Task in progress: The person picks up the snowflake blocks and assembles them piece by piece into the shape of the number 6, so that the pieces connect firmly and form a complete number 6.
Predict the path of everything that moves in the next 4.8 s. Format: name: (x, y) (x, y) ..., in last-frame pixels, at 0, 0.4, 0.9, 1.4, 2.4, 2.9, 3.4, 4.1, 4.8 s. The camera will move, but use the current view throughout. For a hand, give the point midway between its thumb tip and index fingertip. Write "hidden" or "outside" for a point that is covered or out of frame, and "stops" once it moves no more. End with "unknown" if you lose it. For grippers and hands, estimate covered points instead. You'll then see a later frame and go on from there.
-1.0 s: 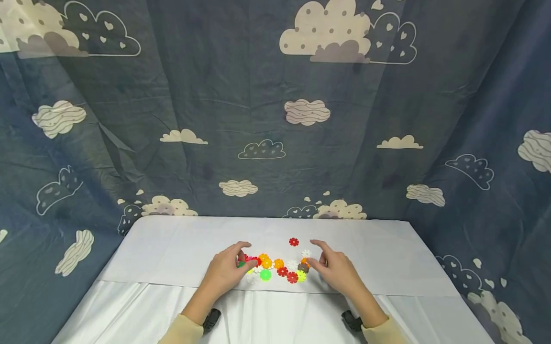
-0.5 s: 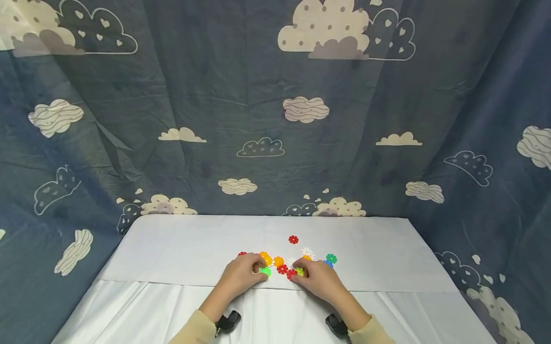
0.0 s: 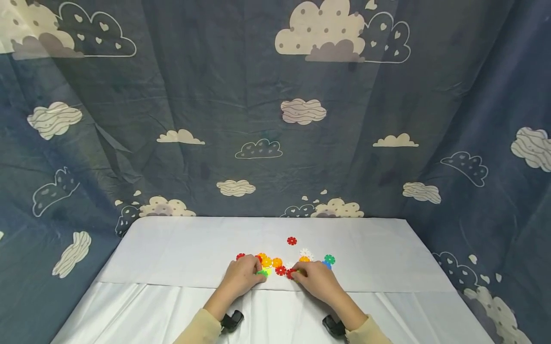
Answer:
light green snowflake block: (263, 273) (269, 267) (275, 272) (277, 277) (269, 262) (270, 263) (272, 266) (270, 274) (268, 282)
red snowflake block: (290, 273) (290, 262) (285, 267) (284, 271) (280, 265) (281, 264) (281, 267) (282, 271) (269, 272)
yellow snowflake block: (297, 275) (297, 275) (297, 275) (295, 270) (292, 262) (291, 263) (289, 264) (290, 266) (268, 261)
left hand: (271, 273) (277, 270) (280, 276) (284, 276) (286, 261) (285, 261) (287, 265) (290, 264) (284, 266)
right hand: (298, 273) (297, 264) (292, 269) (292, 269) (301, 263) (299, 263) (298, 265) (297, 267) (306, 258)

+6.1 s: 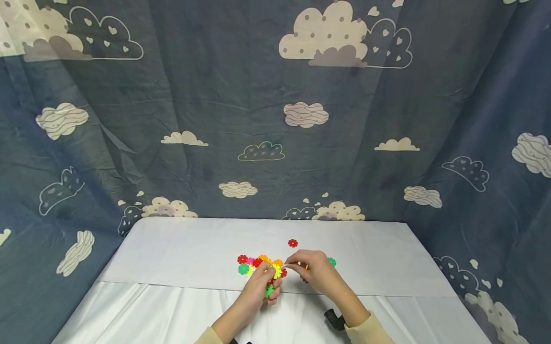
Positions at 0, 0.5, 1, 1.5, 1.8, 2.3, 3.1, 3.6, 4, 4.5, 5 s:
light green snowflake block: (269, 290) (270, 291) (269, 291) (267, 291) (270, 293) (272, 296) (271, 294) (265, 301) stops
yellow snowflake block: (276, 271) (276, 274) (270, 270) (264, 267) (266, 269) (272, 272) hidden hidden hidden hidden hidden
white snowflake block: (286, 266) (282, 270) (276, 265) (271, 260) (279, 264) hidden hidden hidden hidden hidden hidden
brown snowflake block: (308, 274) (308, 274) (308, 274) (309, 274) (292, 260) (289, 265) (275, 257) (276, 265) stops
orange snowflake block: (306, 263) (306, 263) (306, 263) (306, 263) (306, 263) (306, 263) (306, 263) (307, 262) (294, 258) (282, 263) (281, 266)
left hand: (283, 270) (281, 271) (282, 262) (282, 259) (287, 262) (292, 267) (282, 262) (280, 267) (279, 267) (280, 266) (285, 268)
right hand: (293, 267) (290, 270) (307, 258) (315, 275) (300, 263) (296, 266) (320, 251) (314, 263) (303, 259) (292, 265) (291, 267)

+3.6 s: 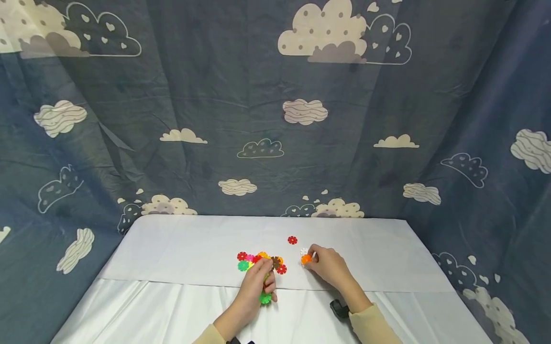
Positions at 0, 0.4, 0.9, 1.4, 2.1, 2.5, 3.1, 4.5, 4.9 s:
light green snowflake block: (265, 298) (265, 299) (263, 300) (264, 302) (262, 306) (262, 306) (260, 302) (286, 283) (291, 289)
brown snowflake block: (275, 262) (274, 262) (274, 263) (274, 266) hidden hidden hidden (260, 274) hidden
orange snowflake block: (307, 259) (294, 255) (282, 260) (281, 263) hidden hidden hidden (260, 264) hidden
white snowflake block: hidden hidden hidden hidden (306, 262) (305, 261) (288, 261) (260, 256) (262, 258)
right hand: (314, 260) (302, 256) (291, 262) (291, 264) (316, 256) (312, 260) (295, 261) (292, 289) (303, 283)

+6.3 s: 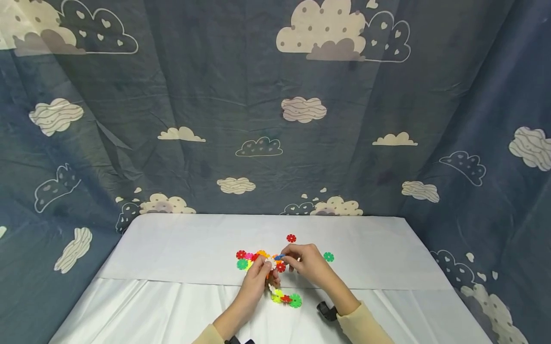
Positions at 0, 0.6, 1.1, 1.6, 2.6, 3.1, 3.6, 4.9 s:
yellow snowflake block: (277, 296) (278, 300) (280, 302) (282, 302) (284, 301) (283, 303) (283, 305) (281, 309)
white snowflake block: (271, 290) (272, 293) (274, 295) (275, 296) (276, 296) (276, 297) (276, 300) (273, 305)
brown snowflake block: (269, 283) (268, 285) (270, 288) (270, 288) (271, 290) (271, 291) hidden (265, 300)
orange snowflake block: hidden hidden (272, 278) hidden hidden hidden hidden (267, 290)
red snowflake block: (281, 268) (281, 268) (281, 268) (281, 268) (290, 254) (286, 258) (284, 262) (277, 263)
right hand: (289, 259) (286, 263) (286, 259) (297, 249) (299, 259) (294, 262) (291, 264) (302, 256)

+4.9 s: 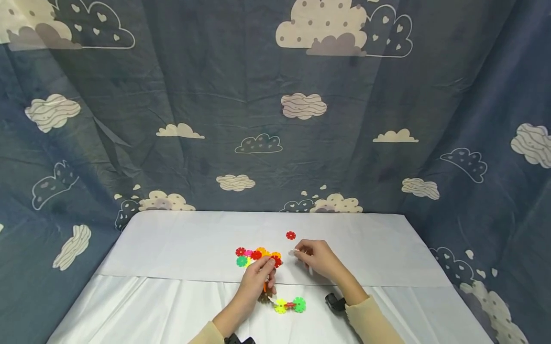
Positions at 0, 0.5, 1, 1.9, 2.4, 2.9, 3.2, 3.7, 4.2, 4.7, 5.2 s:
light green snowflake block: (299, 305) (296, 308) (294, 310) (291, 311) (292, 314) (291, 311) (292, 311) (292, 307) (295, 273) (300, 263) (302, 272)
red snowflake block: (289, 306) (286, 309) (284, 310) (281, 310) (282, 312) (281, 311) (282, 311) (282, 308) (292, 280) (301, 272) (301, 282)
yellow snowflake block: (281, 306) (278, 309) (276, 309) (273, 310) (272, 311) (272, 311) (274, 311) (274, 308) (287, 287) (300, 281) (299, 291)
white snowflake block: (272, 302) (269, 304) (267, 304) (264, 304) (265, 305) (265, 305) (265, 306) (265, 304) (277, 288) (292, 288) (292, 297)
brown snowflake block: (264, 297) (262, 299) (261, 300) (259, 298) (259, 300) (259, 299) (259, 300) (259, 299) (269, 289) (284, 292) (283, 300)
orange snowflake block: (266, 288) hidden hidden hidden hidden hidden hidden hidden (262, 283) (275, 290) (275, 299)
red snowflake block: (276, 261) (274, 263) (274, 264) (270, 266) (268, 262) (267, 261) (267, 262) (265, 260) (263, 266) (261, 273) (264, 275)
white snowflake block: (293, 252) (284, 261) (281, 264) hidden hidden hidden (274, 263) (274, 260) hidden hidden hidden
white snowflake block: hidden hidden hidden (309, 261) (310, 260) (284, 263) (283, 263) (282, 258) (267, 255) (266, 255) (268, 259)
left hand: (284, 263) (283, 263) (283, 263) (281, 261) (281, 258) (287, 262) (288, 264) (285, 260) (277, 251) (275, 258) (277, 261)
right hand: (302, 253) (293, 264) (293, 264) (308, 251) (315, 260) (296, 262) (294, 263) (298, 280) (304, 274) (308, 266) (310, 267)

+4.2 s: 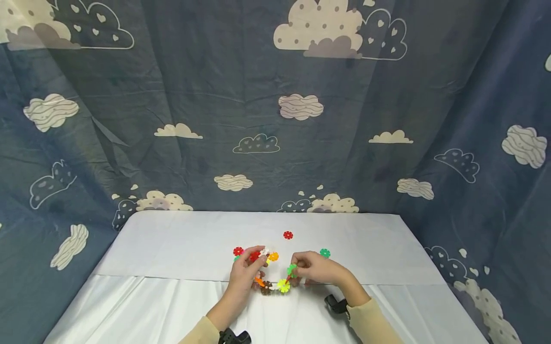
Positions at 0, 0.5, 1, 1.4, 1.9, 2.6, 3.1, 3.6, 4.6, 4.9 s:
red snowflake block: (289, 279) (298, 271) (298, 280) (298, 282) stops
yellow snowflake block: (284, 286) (297, 280) (296, 290) (296, 292) (295, 293) (295, 293) (294, 292) (296, 296) stops
white snowflake block: (275, 287) (289, 286) (289, 296) (289, 298) (288, 299) (288, 298) (288, 299) stops
brown snowflake block: (266, 288) (281, 291) (281, 298) (280, 299) (280, 301) (280, 301) (280, 302) (280, 304) stops
orange snowflake block: (259, 282) (273, 289) (272, 297) (271, 298) (271, 298) (271, 300) (271, 300) (272, 302) stops
white snowflake block: hidden (265, 286) (264, 292) (263, 293) (263, 294) (263, 296) (262, 297) (262, 298) stops
blue snowflake block: hidden (262, 278) (261, 286) (260, 284) (260, 286) (260, 288) stops
red snowflake block: (260, 265) (258, 272) (262, 274) (261, 274) (261, 274) (261, 277) (260, 278) (262, 279) hidden hidden
red snowflake block: (288, 235) (288, 235) (288, 235) (287, 235) (284, 248) (275, 259) (271, 260) (275, 259) (270, 258) (270, 258)
orange snowflake block: (274, 256) (274, 256) (274, 256) (274, 256) (274, 256) (274, 256) (274, 256) (277, 254) (284, 250) (280, 255)
left hand: (274, 250) (273, 258) (274, 260) (273, 259) (273, 259) (273, 261) (270, 262) (274, 259) (279, 258) (278, 257)
right hand: (301, 272) (305, 265) (307, 266) (297, 231) (292, 249) (282, 260) (278, 260) (281, 257) (291, 253) (291, 255)

